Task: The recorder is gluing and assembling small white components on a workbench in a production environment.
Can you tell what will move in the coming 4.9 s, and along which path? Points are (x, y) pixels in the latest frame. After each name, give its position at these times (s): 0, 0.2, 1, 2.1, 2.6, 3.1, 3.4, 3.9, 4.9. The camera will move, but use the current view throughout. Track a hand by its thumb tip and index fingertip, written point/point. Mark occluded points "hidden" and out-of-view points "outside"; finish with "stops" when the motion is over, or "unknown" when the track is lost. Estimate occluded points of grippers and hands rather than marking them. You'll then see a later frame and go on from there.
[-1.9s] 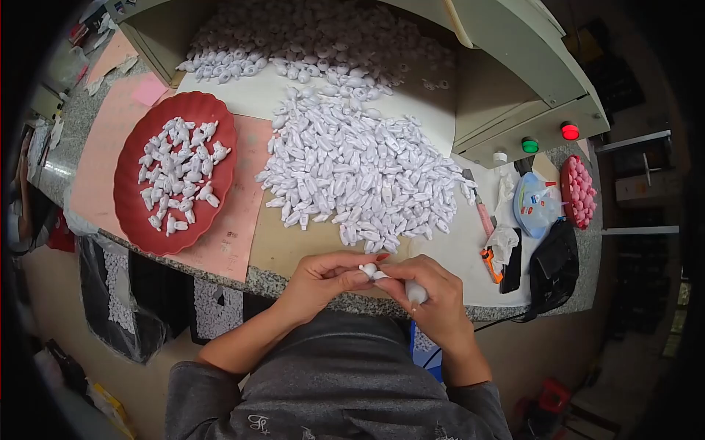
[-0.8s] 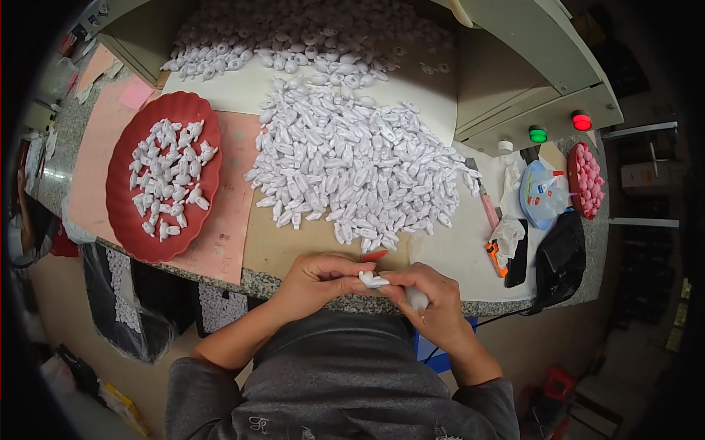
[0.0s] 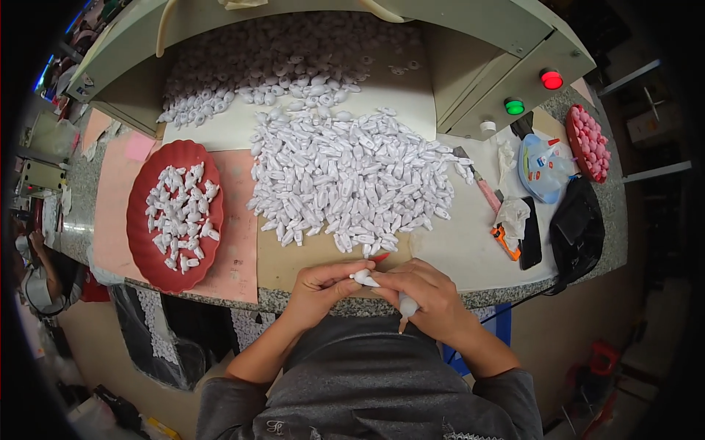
translucent glue bottle: (408, 306) (413, 300) (460, 268) (447, 276) (434, 268) (422, 275) (408, 282) (401, 278) (399, 282)
assembled white plastic figure: (365, 278) (363, 276) (187, 253) hidden hidden hidden hidden hidden hidden
rounded white plastic part: hidden hidden hidden hidden (331, 191) (336, 255) (342, 261) stops
left hand: (356, 285)/(365, 265) (354, 284)/(364, 261) (185, 263)/(178, 254) (270, 104)/(254, 104) (314, 193)/(337, 173) (322, 256)/(344, 244) (326, 259)/(346, 248) stops
right hand: (383, 294)/(380, 277) (384, 295)/(382, 277) (431, 266)/(435, 241) (426, 273)/(424, 253) (415, 280)/(419, 257) (415, 290)/(421, 263) (394, 303)/(413, 269) (387, 292)/(407, 265) (387, 295)/(404, 269)

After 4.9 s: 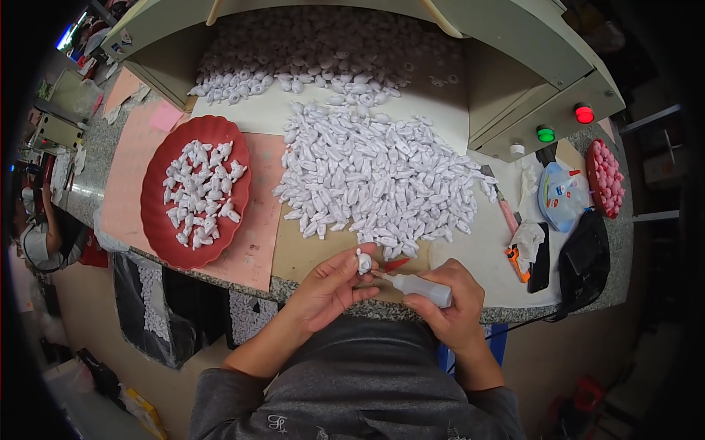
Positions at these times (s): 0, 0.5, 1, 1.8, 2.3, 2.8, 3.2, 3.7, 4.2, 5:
translucent glue bottle: (420, 288) (420, 289) (419, 288) (473, 267) (426, 286) (421, 286) (424, 287) (447, 278) (492, 271) (555, 264)
rounded white plastic part: (363, 262) (364, 262) (364, 263) (362, 260) (364, 258) (364, 259) (364, 260) (362, 260) (357, 265) (395, 266)
right hand: (406, 300)/(426, 276) (407, 300)/(427, 277) (403, 299)/(427, 275) (469, 268)/(471, 264) (415, 294)/(434, 274) (408, 293)/(428, 276) (415, 295)/(431, 278) (440, 286)/(452, 271) (472, 269)/(489, 256) (548, 245)/(553, 244)

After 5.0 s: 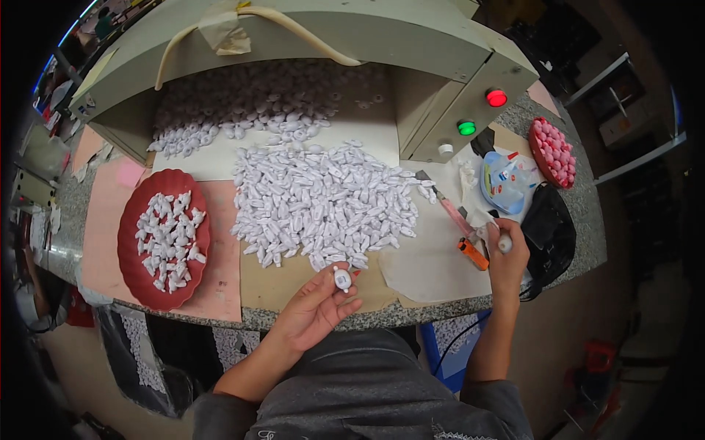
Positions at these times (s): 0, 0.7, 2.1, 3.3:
translucent glue bottle: (504, 242) (378, 290) (409, 257) (384, 290)
crumpled white tissue: (480, 222) (338, 281) (466, 233) (466, 233)
rounded white plastic part: (343, 279) hidden (317, 282) (337, 286)
elongated white plastic part: hidden hidden (395, 243) (348, 287)
left hand: (325, 276)/(343, 264) (334, 287)/(348, 269) (301, 283)/(317, 270) (331, 294)/(335, 279)
right hand: (492, 226)/(498, 225) (347, 288)/(356, 279) (400, 255)/(398, 234) (356, 294)/(355, 283)

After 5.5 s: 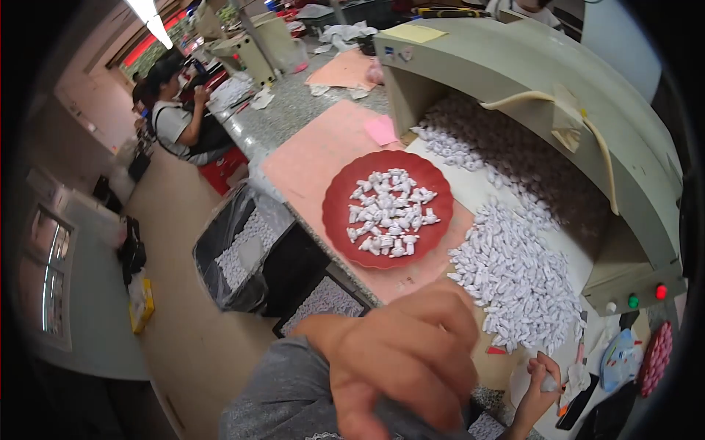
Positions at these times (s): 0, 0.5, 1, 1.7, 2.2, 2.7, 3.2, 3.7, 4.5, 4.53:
translucent glue bottle: (548, 382) (545, 384) (534, 382) (535, 399) (531, 373) (526, 364) (525, 368) (525, 371) (513, 372) (513, 372)
rounded white plastic part: hidden hidden hidden hidden (522, 308) (484, 323) (482, 322) (483, 333) hidden hidden
right hand: (540, 364)/(540, 358) (535, 366)/(536, 360) (522, 367)/(528, 358) (525, 383)/(531, 376) (517, 370)/(530, 361) (528, 368)/(524, 358) (527, 369)/(525, 360) (521, 375)/(527, 362) (495, 375)/(521, 365) (496, 375)/(521, 365)

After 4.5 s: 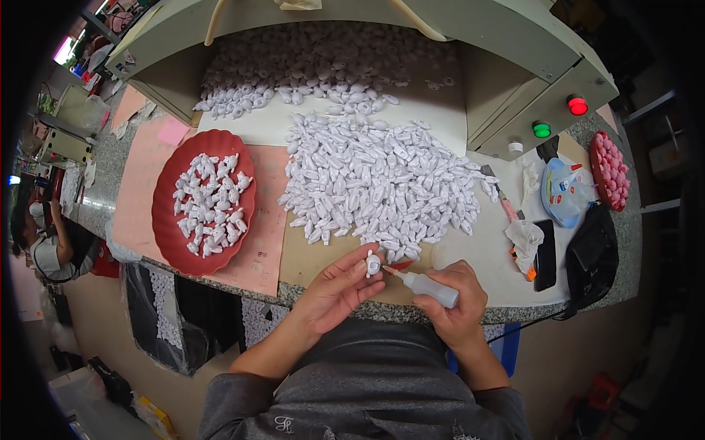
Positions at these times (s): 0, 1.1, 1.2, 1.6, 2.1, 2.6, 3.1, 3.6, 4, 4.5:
translucent glue bottle: (428, 288) (427, 288) (427, 289) (431, 286) (476, 258) (469, 261) (446, 287) (438, 287) (432, 296) (428, 300)
rounded white plastic part: hidden (372, 266) (372, 266) (374, 266) (353, 261) (369, 267) (384, 272) (388, 279) (385, 284) (384, 287)
elongated white plastic part: hidden hidden hidden hidden hidden (443, 249) (409, 277) (402, 281) (397, 286) (397, 289)
right hand: (410, 301)/(433, 275) (413, 299)/(431, 276) (413, 299)/(431, 276) (416, 296)/(435, 273) (457, 255)/(468, 245) (448, 256)/(452, 249) (416, 285)/(421, 275) (408, 288)/(411, 278) (405, 293)/(406, 285) (404, 298)/(406, 285)

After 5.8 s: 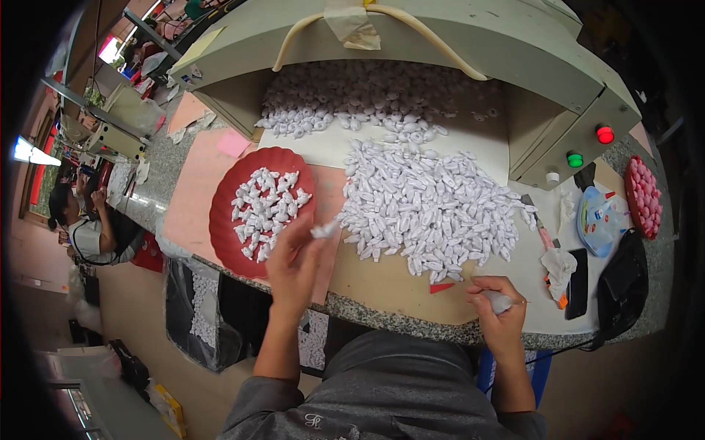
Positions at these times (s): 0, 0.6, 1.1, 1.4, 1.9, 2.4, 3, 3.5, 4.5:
translucent glue bottle: (497, 300) (500, 306) (481, 300) (478, 299) (483, 302) (465, 305) stops
rounded white plastic part: hidden hidden (418, 224) (408, 264) (410, 275) (413, 280) (415, 282) stops
left hand: (316, 245)/(309, 223) (398, 127)/(398, 117) (405, 225)/(422, 210) (396, 265)/(415, 254) (399, 277)/(414, 265) (402, 278)/(420, 268) (403, 280)/(423, 270) (402, 280)/(422, 268) (403, 282)/(427, 277)
right hand: (472, 296)/(473, 283) (481, 300)/(482, 286) (463, 304)/(475, 286) (460, 311)/(470, 291) (480, 310)/(486, 288) (448, 316)/(472, 293) (449, 317)/(470, 294) (453, 314)/(470, 295) (448, 317)/(467, 296)

